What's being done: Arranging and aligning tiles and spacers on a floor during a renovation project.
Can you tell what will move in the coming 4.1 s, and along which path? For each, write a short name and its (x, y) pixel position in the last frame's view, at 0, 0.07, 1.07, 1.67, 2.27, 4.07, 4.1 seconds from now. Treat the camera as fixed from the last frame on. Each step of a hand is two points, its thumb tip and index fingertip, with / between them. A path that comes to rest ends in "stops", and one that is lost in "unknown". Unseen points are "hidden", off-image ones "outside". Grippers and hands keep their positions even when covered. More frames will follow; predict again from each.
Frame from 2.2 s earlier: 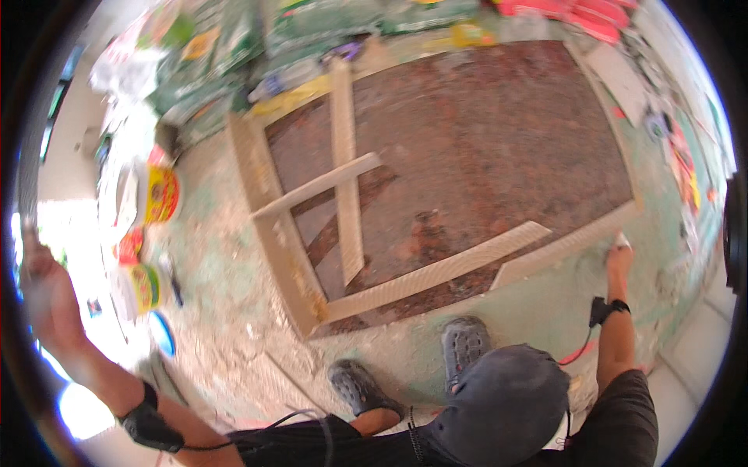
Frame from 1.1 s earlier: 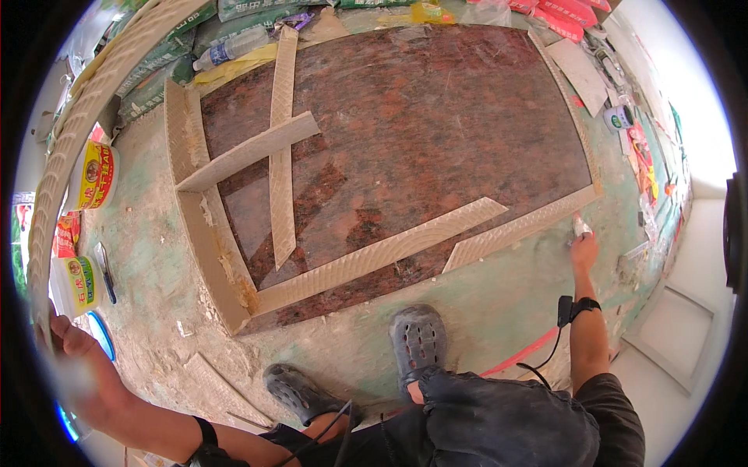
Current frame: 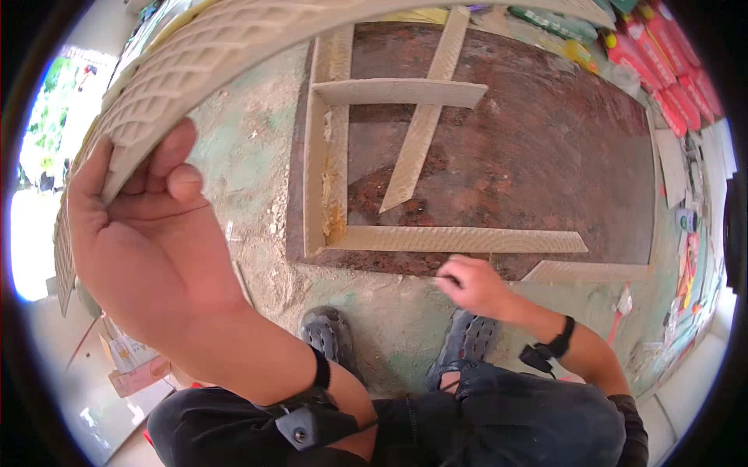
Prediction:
long beige tile with adhesive along one edge: (228, 41) (217, 48) (342, 0) (356, 6) (314, 45) (494, 164) (506, 168)
small white cross tile spacer: (437, 280) (408, 278) (383, 255) stops
left hand: (99, 156)/(116, 119) (96, 163)/(113, 123) (112, 185)/(130, 149) (112, 191)/(135, 145) (134, 150)/(155, 117) (453, 184)/(455, 157) (465, 186)/(466, 160)
right hand: (449, 280)/(452, 277) (419, 277)/(423, 274) (551, 256)/(555, 248) (563, 262)/(561, 256) (472, 287)/(466, 277) (608, 259)/(601, 242) (604, 267)/(599, 250)

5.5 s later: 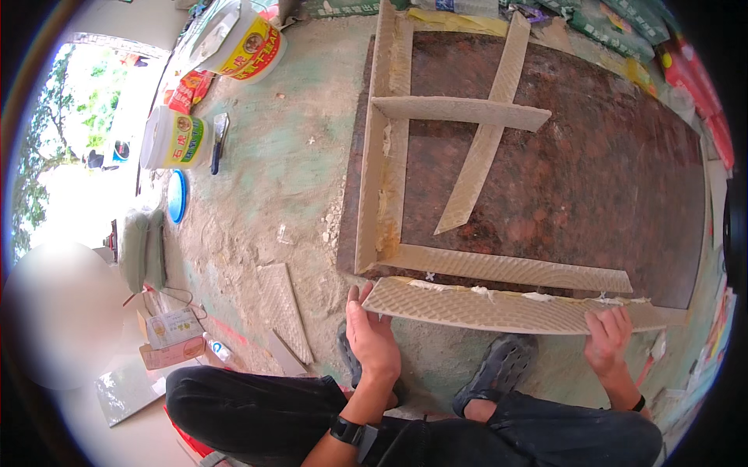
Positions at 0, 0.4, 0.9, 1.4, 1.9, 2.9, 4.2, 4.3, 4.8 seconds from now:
long beige tile with adhesive along one edge: (497, 311) (505, 311) (511, 319) (489, 307) (487, 304) (481, 298) (522, 306) (522, 307) (517, 310)
left hand: (351, 303)/(355, 285) (356, 296)/(369, 281) (336, 298)/(350, 283) (347, 298)/(359, 282) (354, 293)/(362, 278) (386, 292)/(375, 274) (367, 293)/(362, 275) (366, 293)/(361, 277) (353, 290)/(357, 280)
right hand: (593, 330)/(591, 315) (583, 335)/(581, 320) (565, 336)/(564, 317) (575, 329)/(573, 311) (578, 326)/(573, 308) (577, 323)/(571, 304) (564, 325)/(564, 308) stops

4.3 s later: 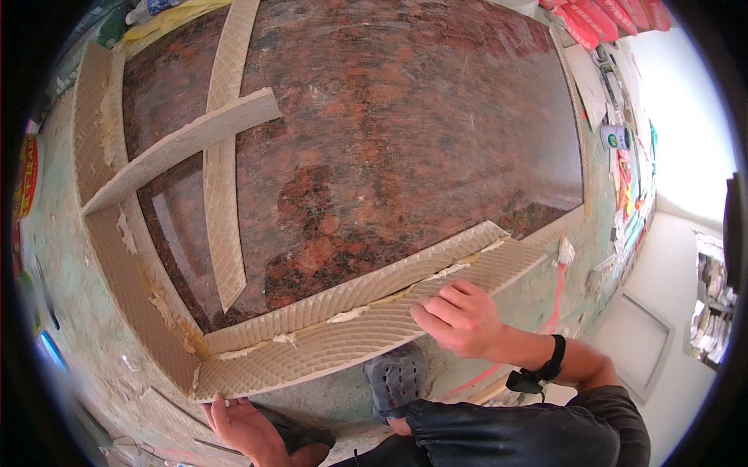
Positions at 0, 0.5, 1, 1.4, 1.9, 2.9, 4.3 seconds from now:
long beige tile with adhesive along one edge: (372, 332) (369, 333) (369, 333) (347, 339) (326, 341) (297, 322) (285, 328)
left hand: (216, 396)/(203, 377) (207, 395)/(205, 378) (209, 398)/(205, 380) (223, 392)/(207, 376) (253, 383)/(233, 365) (307, 330)/(265, 324) (313, 340)/(264, 333)
right hand: (433, 327)/(422, 310) (428, 326)/(419, 310) (429, 326)/(421, 310) (442, 318)/(429, 301) (445, 306)/(430, 295) (300, 313)/(294, 295) (272, 308)/(264, 302)

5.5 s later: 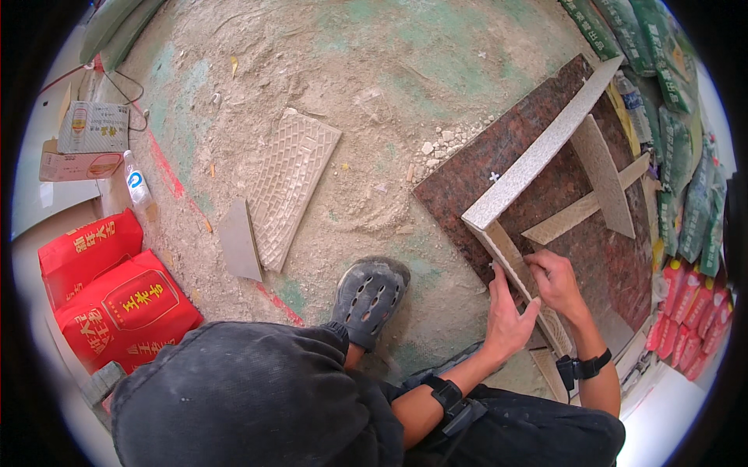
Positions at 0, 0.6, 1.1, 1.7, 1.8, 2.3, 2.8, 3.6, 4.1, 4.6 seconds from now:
long beige tile with adhesive along one edge: (522, 278) (524, 277) (529, 285) (524, 318) (517, 316) (544, 337) (539, 339) stops
left hand: (533, 299)/(495, 262) (533, 298)/(499, 261) (534, 299)/(511, 269) (506, 283)/(500, 263) (504, 278)/(495, 260) (536, 325)/(530, 310) (548, 324)/(558, 316) (543, 330)/(554, 317) stops
right hand: (537, 266)/(530, 258) (537, 266)/(531, 257) (568, 281)/(564, 272) (553, 374)/(536, 369) (548, 362)/(528, 354) (556, 342)/(539, 329) (550, 336)/(542, 321) (546, 333)/(539, 314) (547, 334)/(539, 315) (547, 339)/(544, 320)

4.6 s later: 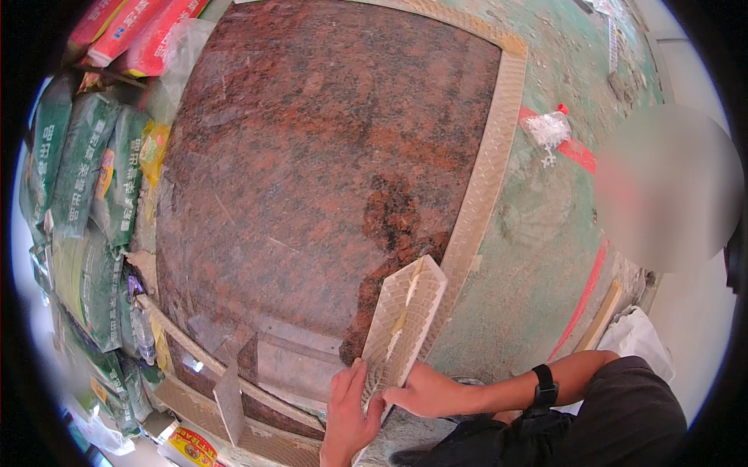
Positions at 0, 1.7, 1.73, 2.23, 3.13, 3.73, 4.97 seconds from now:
long beige tile with adhesive along one edge: (403, 350) (358, 384) (358, 384) (356, 386) (357, 396) (356, 399) (358, 402)
left hand: (382, 398)/(364, 366) (365, 391)/(365, 380) (365, 392)/(364, 381) (361, 405)/(358, 390) (364, 398)/(362, 389) (363, 408)/(361, 395) (362, 416)/(362, 396)
right hand: (384, 394)/(371, 364) (339, 387)/(331, 374) (340, 386)/(333, 373) (341, 378)/(340, 368) (341, 400)/(335, 394) stops

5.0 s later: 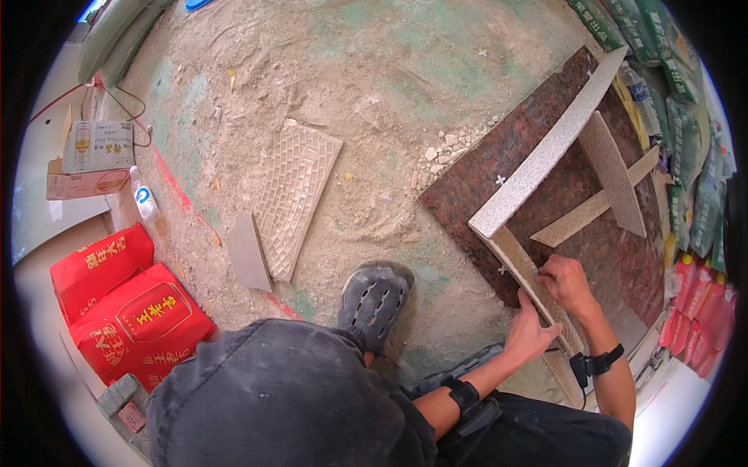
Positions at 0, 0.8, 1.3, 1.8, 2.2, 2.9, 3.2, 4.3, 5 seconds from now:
long beige tile with adhesive along one edge: (532, 290) (524, 284) (543, 315) (560, 337) (562, 337) (554, 342) (554, 342) (553, 343) (560, 347)
left hand: (559, 322)/(522, 285) (548, 321)/(531, 285) (538, 322)/(529, 300) (568, 315)/(571, 306) (562, 342)/(570, 317) (550, 353)/(567, 319) (552, 357)/(566, 320) stops
right hand: (542, 279)/(545, 274) (543, 278)/(546, 270) (602, 364)/(602, 363) (569, 354)/(558, 333) (568, 344)/(559, 326) (567, 352)/(555, 333) stops

